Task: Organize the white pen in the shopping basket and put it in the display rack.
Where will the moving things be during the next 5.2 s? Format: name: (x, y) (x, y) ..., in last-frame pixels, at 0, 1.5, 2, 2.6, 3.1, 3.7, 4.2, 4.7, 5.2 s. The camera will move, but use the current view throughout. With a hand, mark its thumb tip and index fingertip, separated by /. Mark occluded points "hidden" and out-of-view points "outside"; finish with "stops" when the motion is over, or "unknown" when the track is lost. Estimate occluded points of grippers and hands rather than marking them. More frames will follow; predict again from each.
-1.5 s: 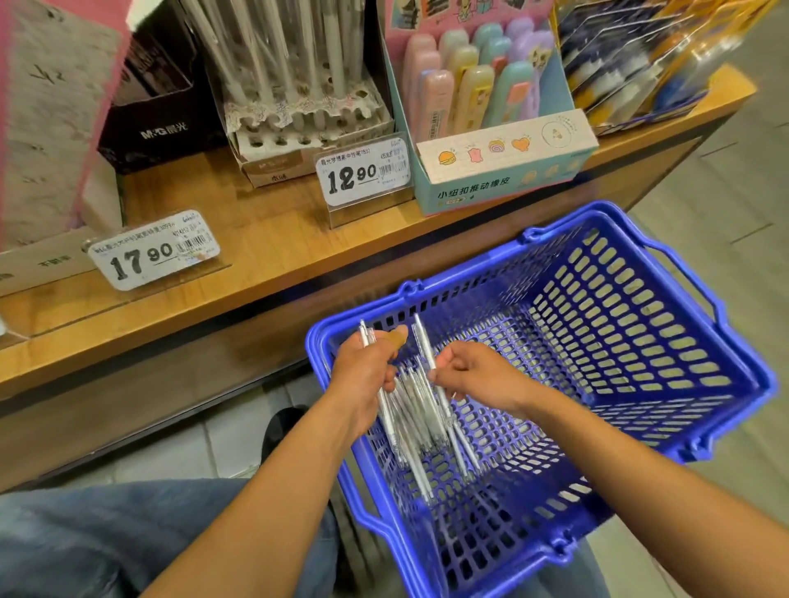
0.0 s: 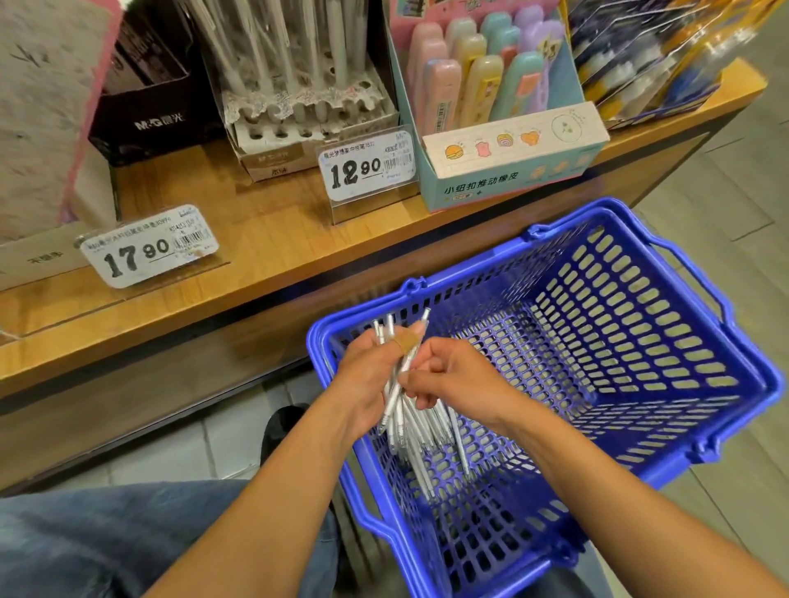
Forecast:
white pen: hidden hidden hidden (436, 409) (412, 372) hidden hidden hidden hidden
white pen: hidden hidden hidden hidden hidden (445, 385) (446, 368) (414, 366) hidden
left hand: (431, 328)/(419, 337) (424, 333)/(407, 340) (402, 343)/(402, 341) (402, 340)/(403, 340) (427, 336)/(418, 341) (406, 345)/(407, 342) (409, 342)/(410, 344) (427, 340)/(407, 343) (411, 350)/(401, 347)
right hand: (397, 380)/(408, 374) (401, 368)/(411, 357) (417, 450)/(426, 447) (427, 398)/(440, 408) (398, 367)/(410, 345) (451, 395)/(456, 385) (445, 385)/(451, 387) (411, 396)/(420, 376) (447, 385)/(449, 380)

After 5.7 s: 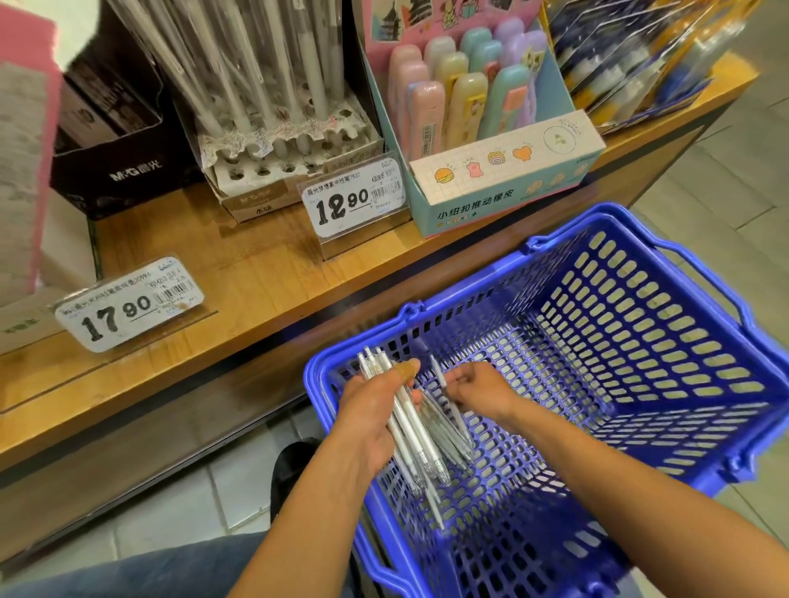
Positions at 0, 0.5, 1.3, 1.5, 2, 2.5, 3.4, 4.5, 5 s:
white pen: (449, 398) (417, 408) hidden hidden hidden hidden hidden hidden hidden
white pen: hidden hidden hidden (451, 402) (422, 405) hidden hidden hidden hidden
white pen: hidden hidden hidden hidden hidden hidden hidden (439, 403) (413, 398)
left hand: (424, 364)/(401, 369) (431, 366)/(402, 368) (426, 374)/(406, 371) (426, 373)/(412, 372) (440, 356)/(409, 369) (420, 378)/(405, 376) (430, 358)/(416, 364) (418, 375)/(405, 372) (420, 371)/(412, 370)
right hand: (447, 390)/(444, 388) (418, 389)/(417, 391) (449, 414)/(456, 420) (448, 402)/(462, 411) (415, 406)/(422, 399) (453, 409)/(455, 403) (415, 407)/(415, 394) (435, 400)/(432, 394) (418, 396)/(409, 387)

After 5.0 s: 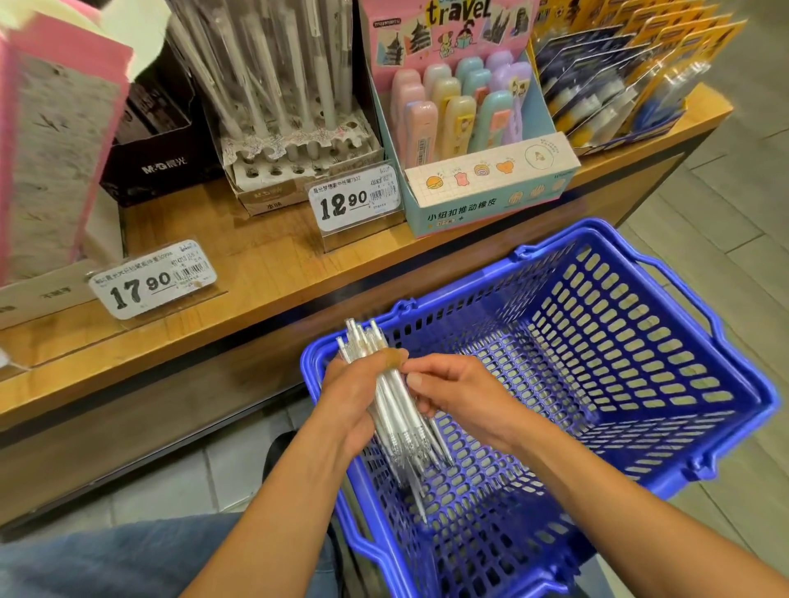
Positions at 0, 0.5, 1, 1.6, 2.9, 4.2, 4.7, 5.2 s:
bunch of white pens: (388, 393) (379, 392) (379, 395) (369, 389) (375, 387) hidden hidden hidden
left hand: (409, 361)/(402, 362) (396, 366)/(390, 361) (399, 363)/(396, 360) (386, 361)/(380, 356) (403, 358)/(392, 350) unknown
right hand: (405, 382)/(396, 374) (435, 423)/(435, 420) (416, 389)/(413, 375) (416, 372)/(411, 372) (473, 360)/(476, 374) unknown

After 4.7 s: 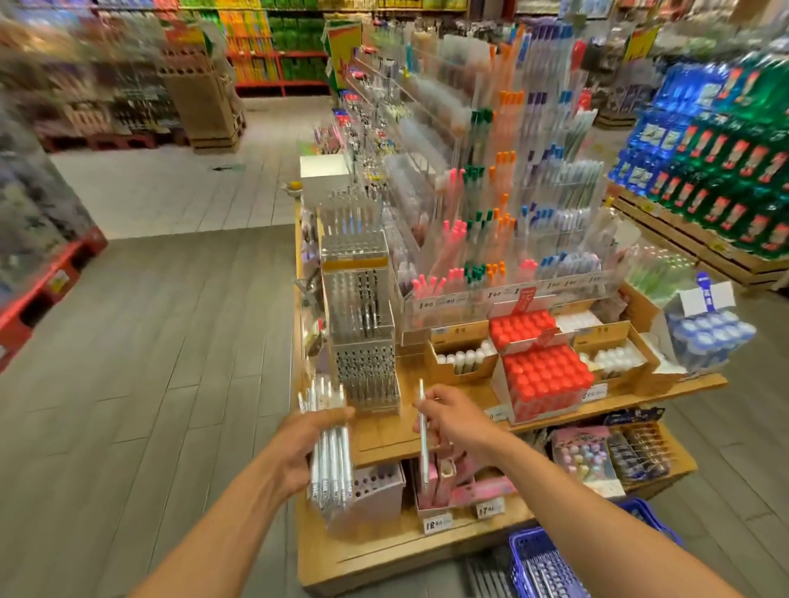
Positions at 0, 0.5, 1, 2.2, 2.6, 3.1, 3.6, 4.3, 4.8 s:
bunch of white pens: (328, 444) (311, 325) (331, 270) (336, 262) stops
white pen: (423, 432) (391, 299) (393, 207) hidden hidden hidden hidden hidden hidden
white pen: hidden hidden hidden hidden (360, 252) (380, 209) (378, 216) hidden hidden
left hand: (359, 418)/(353, 415) (333, 301)/(334, 310) (347, 254)/(347, 260) (354, 243)/(353, 249) (356, 245)/(360, 250) (348, 247)/(349, 248) (351, 247)/(352, 247) (352, 251)/(355, 251) (359, 249)/(364, 248)
right hand: (418, 401)/(418, 411) (390, 279)/(388, 281) (397, 186)/(397, 193) (353, 221)/(358, 233) (361, 218)/(363, 225) (377, 194)/(382, 197) (373, 208)/(380, 204) (374, 239)/(380, 243) (363, 222)/(366, 231)

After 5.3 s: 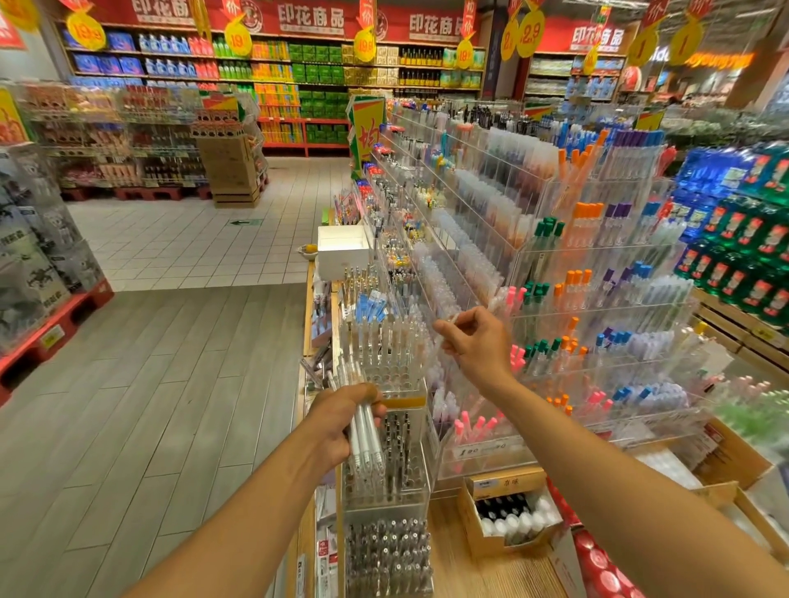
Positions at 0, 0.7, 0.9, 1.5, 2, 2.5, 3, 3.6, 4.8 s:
bunch of white pens: (360, 422) (361, 426) (362, 423) (367, 419) (368, 418) (353, 416) (355, 414) (359, 411) (364, 406)
white pen: (430, 356) (415, 362) (409, 356) (404, 351) hidden hidden hidden hidden hidden
white pen: hidden hidden hidden hidden (379, 409) (406, 335) (400, 336) (398, 346) hidden
left hand: (381, 401)/(382, 400) (382, 404)/(376, 402) (382, 402)/(379, 400) (385, 396)/(383, 397) (396, 396)/(391, 391) (374, 389)/(378, 391) (372, 391)/(380, 394) (375, 392)/(379, 393) (385, 376)/(387, 372)
right hand: (436, 323)/(453, 328) (401, 356)/(424, 349) (405, 341)/(428, 339) (402, 328)/(419, 327) (371, 358)/(373, 360) (409, 296)/(423, 293) (397, 305)/(419, 305) (392, 328)/(414, 332) (397, 322)/(396, 327)

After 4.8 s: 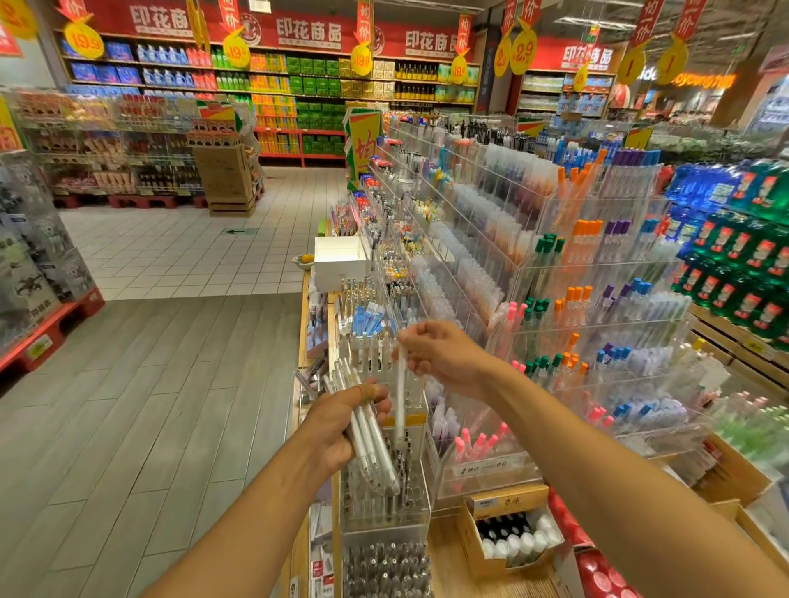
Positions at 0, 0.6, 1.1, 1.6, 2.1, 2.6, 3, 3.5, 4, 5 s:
bunch of white pens: (365, 425) (363, 433) (362, 431) (367, 434) (351, 440) (352, 445) (354, 444) (362, 437) (354, 438) (347, 441)
white pen: (401, 388) (405, 359) (399, 363) hidden hidden hidden hidden hidden hidden hidden
white pen: hidden hidden hidden (378, 438) (398, 376) (414, 358) (409, 367) hidden hidden hidden
white pen: hidden hidden hidden hidden hidden hidden hidden (366, 423) (394, 356) (395, 358)
left hand: (387, 394)/(389, 389) (377, 401)/(377, 403) (381, 392)/(378, 398) (395, 401)/(391, 404) (378, 399)/(374, 408) (381, 409)/(374, 421) (386, 406)/(376, 420) (396, 404)/(388, 410) (370, 383)/(367, 405) (362, 397)/(366, 411)
right hand: (399, 339)/(398, 344) (402, 336)/(424, 338) (392, 347)/(401, 341) (377, 386)/(383, 399) (415, 324)/(417, 334) (417, 332)/(417, 334) (407, 353)/(407, 353) (364, 373)/(367, 373) (409, 305)/(409, 313) (390, 341)/(397, 344)

